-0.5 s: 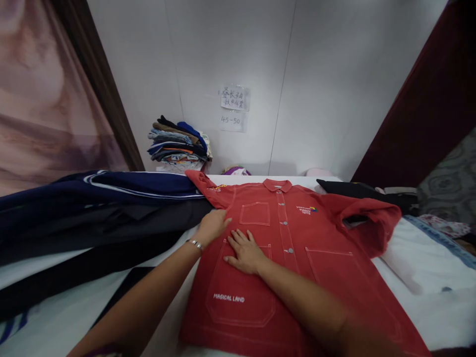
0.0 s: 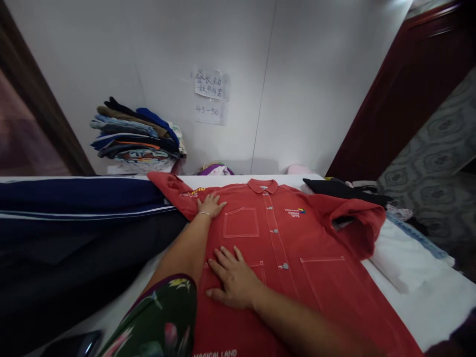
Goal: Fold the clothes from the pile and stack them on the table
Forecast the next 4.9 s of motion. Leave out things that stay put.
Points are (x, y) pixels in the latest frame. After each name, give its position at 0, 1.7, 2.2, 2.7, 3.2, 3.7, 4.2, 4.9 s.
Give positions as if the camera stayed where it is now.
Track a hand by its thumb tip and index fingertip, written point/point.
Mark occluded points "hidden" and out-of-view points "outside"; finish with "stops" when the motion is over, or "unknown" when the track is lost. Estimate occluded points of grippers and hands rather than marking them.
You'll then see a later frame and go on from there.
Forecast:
red button-up shirt: (279, 256) (279, 256) (279, 256) (267, 250) (266, 250) (272, 257) (268, 256) (282, 272)
left hand: (229, 202)/(224, 196) (225, 231)/(227, 225) (239, 242)/(236, 230) (232, 255)/(239, 247) (238, 255)/(239, 245) (241, 255)/(238, 241) (242, 254)/(235, 238) (325, 305)/(320, 278)
right hand: (204, 297)/(207, 260) outside/(233, 318) outside/(277, 326) (366, 238)/(369, 230) (384, 231)/(375, 225) (347, 280)/(336, 271) (348, 274)/(344, 264) outside/(338, 346)

